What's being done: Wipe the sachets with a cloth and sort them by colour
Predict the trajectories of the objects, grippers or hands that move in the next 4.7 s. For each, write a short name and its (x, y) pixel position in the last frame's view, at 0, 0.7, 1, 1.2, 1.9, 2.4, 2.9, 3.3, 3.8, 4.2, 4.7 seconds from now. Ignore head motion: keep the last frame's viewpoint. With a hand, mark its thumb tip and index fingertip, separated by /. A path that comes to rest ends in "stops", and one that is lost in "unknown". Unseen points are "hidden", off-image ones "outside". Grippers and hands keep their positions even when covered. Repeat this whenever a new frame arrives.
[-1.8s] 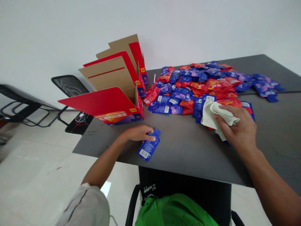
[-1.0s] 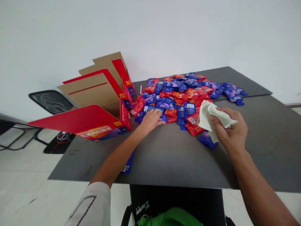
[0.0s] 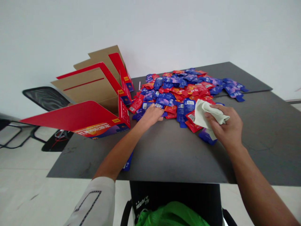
white cloth: (207, 116) (209, 115) (203, 118) (200, 120) (181, 136) (175, 142) (174, 144) (167, 160) (169, 157) (179, 130) (179, 129)
blue sachet: (163, 115) (176, 151) (176, 155) (175, 152) (175, 156) (174, 158) (174, 159) (178, 147) (177, 142) (176, 154) (175, 153)
left hand: (162, 117)/(162, 114) (182, 139)/(176, 145) (177, 150)/(176, 139) (179, 194)/(174, 170) (170, 187)/(173, 173) (170, 189)/(174, 174) (171, 189)/(173, 173) (171, 189)/(172, 175) (170, 187)/(172, 175) (170, 187)/(173, 173) (170, 187)/(173, 172)
right hand: (206, 116)/(210, 107) (207, 115)/(211, 106) (201, 118)/(203, 110) (198, 120)/(200, 111) (182, 137)/(179, 128) (181, 145)/(172, 137) (181, 151)/(171, 142) (176, 165)/(165, 157) (176, 161)/(167, 150) (183, 134)/(178, 125) (183, 133)/(178, 124)

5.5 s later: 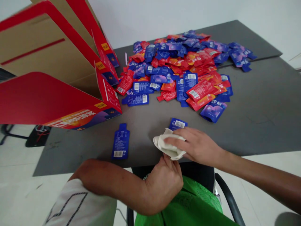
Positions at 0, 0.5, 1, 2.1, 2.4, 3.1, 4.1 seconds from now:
white cloth: (169, 144) (181, 115) (181, 109) (200, 94) (201, 94) (198, 97) (183, 101)
blue sachet: (177, 126) (175, 137) (175, 134) (177, 128) (179, 119) (178, 130) (177, 131)
left hand: (173, 168)/(173, 156) (174, 168)/(176, 154) (172, 166)/(175, 153) (177, 141)/(176, 130) (171, 134)/(176, 127) (178, 155)/(175, 149) (175, 164)/(177, 153)
right hand: (178, 146)/(168, 138) (184, 122)/(179, 108) (184, 114)/(179, 104) (200, 97)/(201, 84) (201, 96)/(203, 85) (199, 98)/(200, 87) (184, 109)/(179, 96)

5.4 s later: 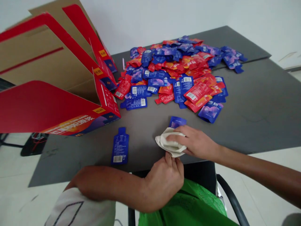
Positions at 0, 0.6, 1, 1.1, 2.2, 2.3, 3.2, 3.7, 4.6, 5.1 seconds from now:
white cloth: (170, 142) (171, 134) (172, 123) (168, 139) (168, 135) (167, 141) (197, 92) (196, 93) (199, 93) (200, 93)
blue sachet: (177, 124) (175, 119) (174, 140) (177, 122) (175, 119) (176, 124) (178, 124) (154, 127) (133, 133) (133, 133)
blue sachet: (136, 103) (136, 103) (136, 103) (136, 103) (136, 103) (136, 103) (136, 103) (136, 103) (136, 103) (139, 98)
left hand: (174, 167)/(176, 156) (175, 167)/(177, 154) (175, 167)/(177, 155) (174, 166)/(176, 155) (174, 167)/(176, 156) (174, 167)/(176, 156) (194, 145)/(179, 130) (154, 137)/(161, 127) (143, 108)/(137, 98) (139, 102)/(137, 101)
right hand: (178, 143)/(168, 136) (178, 138)/(169, 131) (178, 126)/(170, 116) (176, 141)/(167, 133) (175, 139)/(166, 129) (174, 144)/(165, 137) (197, 96)/(201, 82) (196, 96)/(198, 85) (200, 95)/(202, 83) (200, 94)/(200, 84)

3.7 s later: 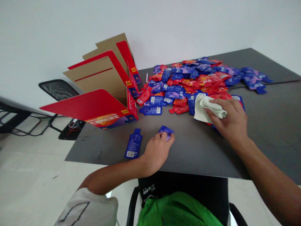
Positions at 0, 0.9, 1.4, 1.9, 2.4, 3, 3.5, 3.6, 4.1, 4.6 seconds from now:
white cloth: (207, 108) (210, 109) (210, 109) (212, 108) (208, 111) (183, 133) (185, 143) (186, 129) (186, 132) (185, 140)
blue sachet: (165, 133) (147, 135) stops
blue sachet: (152, 110) (152, 110) (156, 106) (192, 143) (189, 142) (186, 148) (184, 154) (186, 148) (185, 149) (185, 154)
left hand: (163, 142)/(171, 134) (157, 116)/(153, 106) (155, 109)/(153, 109) (189, 149)/(193, 148) (189, 167)/(196, 158) (188, 176)/(192, 163) (186, 179)/(189, 165) stops
right hand: (207, 111)/(210, 101) (210, 110)/(213, 100) (210, 110)/(212, 101) (213, 109)/(214, 101) (208, 112)/(209, 103) (189, 136)/(180, 128) (190, 146)/(182, 138) (192, 133)/(185, 126) (191, 136)/(184, 128) (190, 144)/(182, 135)

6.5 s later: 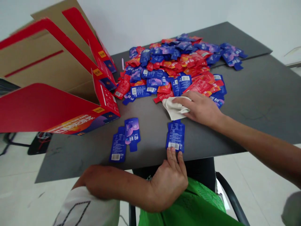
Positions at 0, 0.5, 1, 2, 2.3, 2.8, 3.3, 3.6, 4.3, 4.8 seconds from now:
white cloth: (175, 107) (176, 105) (175, 108) (172, 131) (178, 110) (176, 107) (175, 108) (170, 143) (173, 130) (193, 94)
blue sachet: (176, 136) (175, 135) (176, 136) (175, 144) (176, 137) (176, 136) (176, 135) (176, 125) (175, 144) (177, 131)
left hand: (177, 166)/(181, 153) (177, 166)/(181, 153) (178, 165)/(181, 152) (178, 166)/(181, 153) (178, 166)/(181, 152) (178, 166)/(181, 153) (178, 165)/(181, 153) (178, 167)/(180, 154) (178, 166)/(181, 153) (179, 139)/(176, 138)
right hand: (181, 111)/(174, 101) (181, 108)/(175, 99) (181, 113)/(173, 106) (177, 137)/(169, 129) (180, 116)/(175, 104) (180, 112)/(174, 102) (181, 112)/(174, 104) (178, 146)/(168, 139) (179, 136)/(170, 129) (194, 98)/(195, 85)

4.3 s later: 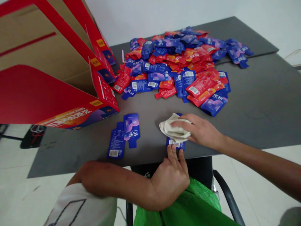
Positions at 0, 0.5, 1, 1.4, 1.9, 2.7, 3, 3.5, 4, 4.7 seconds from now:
white cloth: (174, 128) (198, 91) (197, 91) (194, 94) (199, 92) (233, 139) (221, 162) (211, 146) (171, 128) (168, 109)
blue sachet: (176, 142) (178, 129) (177, 135) (169, 137) (198, 138) (191, 136) (184, 132) (173, 131) (174, 136) (173, 130)
left hand: (178, 164)/(181, 151) (181, 137)/(177, 136) (183, 131)/(180, 113) (181, 131)/(179, 109) (193, 148)/(194, 152) (180, 158)/(187, 147) (179, 158)/(182, 145) (176, 163)/(178, 150) stops
right hand: (180, 134)/(171, 126) (198, 95)/(200, 81) (198, 94)/(199, 80) (195, 96)/(195, 84) (199, 93)/(199, 81) (223, 136)/(213, 126) (217, 160)/(205, 153) (206, 145)/(195, 135) (175, 127)/(166, 124) (173, 112)/(165, 106)

